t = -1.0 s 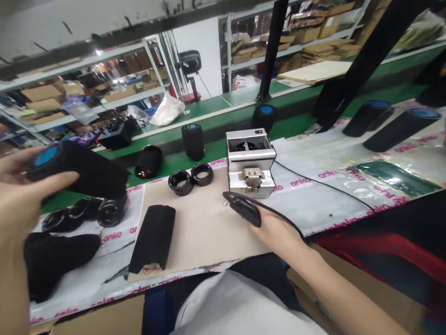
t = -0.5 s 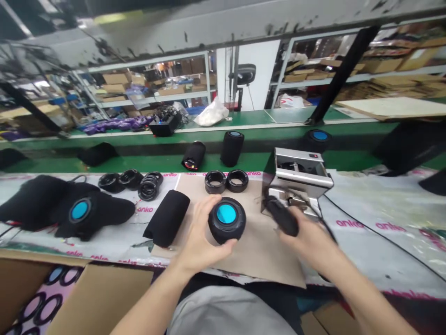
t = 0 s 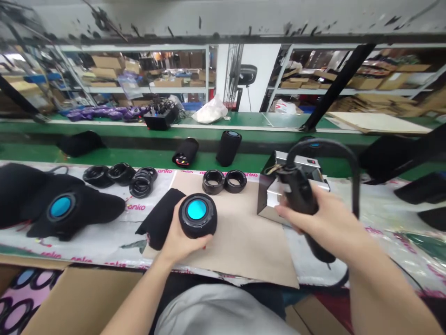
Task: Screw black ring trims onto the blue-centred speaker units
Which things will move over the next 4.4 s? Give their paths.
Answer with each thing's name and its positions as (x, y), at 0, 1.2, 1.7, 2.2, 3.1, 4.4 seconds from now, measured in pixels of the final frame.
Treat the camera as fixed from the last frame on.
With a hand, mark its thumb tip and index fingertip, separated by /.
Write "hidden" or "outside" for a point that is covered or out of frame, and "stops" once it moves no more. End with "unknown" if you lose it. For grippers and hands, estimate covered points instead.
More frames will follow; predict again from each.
black corded electric screwdriver: hidden (285, 236) (305, 265) (300, 252) (292, 241) (280, 227)
black speaker with blue centre: (198, 215) (226, 245) (248, 246) (252, 244) (251, 238) (246, 222)
black ring trim: (213, 179) (248, 216) (250, 244) (253, 243) (251, 237) (244, 221)
left hand: (208, 231)/(189, 198) (235, 272)/(205, 208) (269, 279)/(235, 216) (279, 289)/(228, 213) (269, 286)/(234, 207) (264, 245)/(246, 200)

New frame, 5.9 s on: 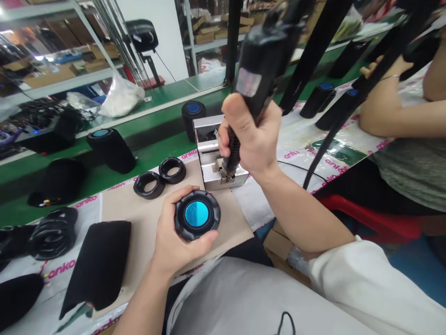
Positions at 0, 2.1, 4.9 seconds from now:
black corded electric screwdriver: (249, 98) (266, 81) hidden
left hand: (216, 227)/(191, 190) (212, 221)/(188, 186) (213, 250)/(186, 185)

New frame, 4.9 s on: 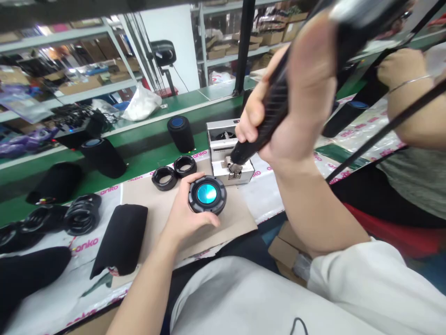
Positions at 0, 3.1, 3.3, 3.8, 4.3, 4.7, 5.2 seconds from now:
black corded electric screwdriver: hidden hidden (283, 188) (278, 197) (268, 177) (179, 176) (154, 173)
black speaker with blue centre: (207, 195) (131, 153) (139, 158) stops
black speaker with blue centre: (105, 157) (105, 157) (105, 157) (70, 156) outside (168, 233) (194, 225)
left hand: (224, 223)/(201, 176) (131, 138)/(125, 140) (123, 133)/(111, 131) (70, 148)/(47, 146) (73, 176)/outside (191, 246)/(145, 210) (210, 247)/(171, 210)

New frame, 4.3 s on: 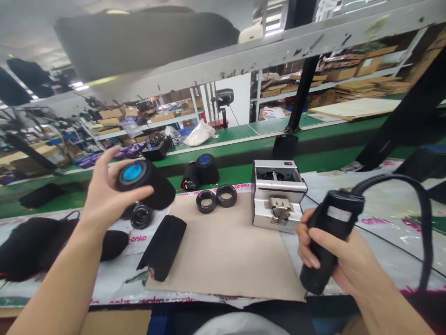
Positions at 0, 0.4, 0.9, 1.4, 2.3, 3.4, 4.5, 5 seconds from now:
black corded electric screwdriver: (328, 240) (222, 204) (199, 194) (225, 194) hidden (249, 230) (241, 236) (237, 234)
black speaker with blue centre: (145, 183) (206, 258) (228, 261) (217, 247) (212, 248) stops
black ring trim: (206, 201) (206, 201) (204, 205) (207, 186) (220, 244) (227, 245) (221, 245) (219, 246)
left hand: (156, 187)/(122, 149) (222, 283)/(192, 229) (241, 295)/(211, 236) (227, 275)/(203, 227) (221, 270)/(207, 231) (219, 276)/(196, 215) (227, 275)/(199, 219) (224, 287)/(202, 216)
right hand: (305, 225)/(304, 220) (208, 210)/(212, 197) (197, 205)/(203, 197) (205, 205)/(210, 190) unknown

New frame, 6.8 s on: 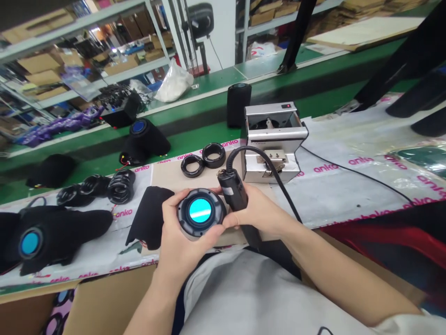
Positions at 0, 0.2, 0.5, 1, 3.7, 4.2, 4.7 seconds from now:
black corded electric screwdriver: (237, 197) (236, 199) (379, 143) (382, 67) hidden (380, 64) (399, 74)
black speaker with blue centre: (201, 213) (200, 212) (200, 213) (240, 193) (242, 189) stops
black ring trim: (201, 212) (200, 211) (198, 211) (241, 192) (242, 188) stops
left hand: (221, 223)/(189, 193) (220, 219)/(187, 193) (215, 224)/(189, 192) (259, 206)/(235, 173) (260, 203)/(234, 171) stops
right hand: (218, 232)/(213, 191) (218, 231)/(212, 192) (324, 171)/(306, 147) (384, 41)/(326, 104) unknown

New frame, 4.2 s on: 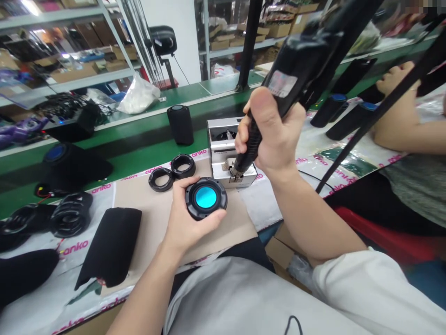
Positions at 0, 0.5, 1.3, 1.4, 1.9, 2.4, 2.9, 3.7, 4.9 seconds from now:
black corded electric screwdriver: (275, 98) (286, 105) (318, 90) (302, 95) (268, 119) (270, 116) (320, 101) (321, 100) hidden
left hand: (223, 209)/(197, 181) (223, 210)/(197, 180) (228, 214)/(197, 181) (228, 213)/(198, 181) (226, 213)/(196, 181) (226, 217)/(196, 181) (227, 218)/(196, 180) (226, 214)/(197, 180) (224, 232)/(196, 178)
right hand: (264, 88)/(249, 128) (267, 97)/(259, 135) (325, 47)/(276, 118) (293, 72)/(268, 124) (263, 99)/(251, 135) (257, 101)/(247, 128) (358, 62)/(282, 117) (333, 69)/(295, 102) unknown

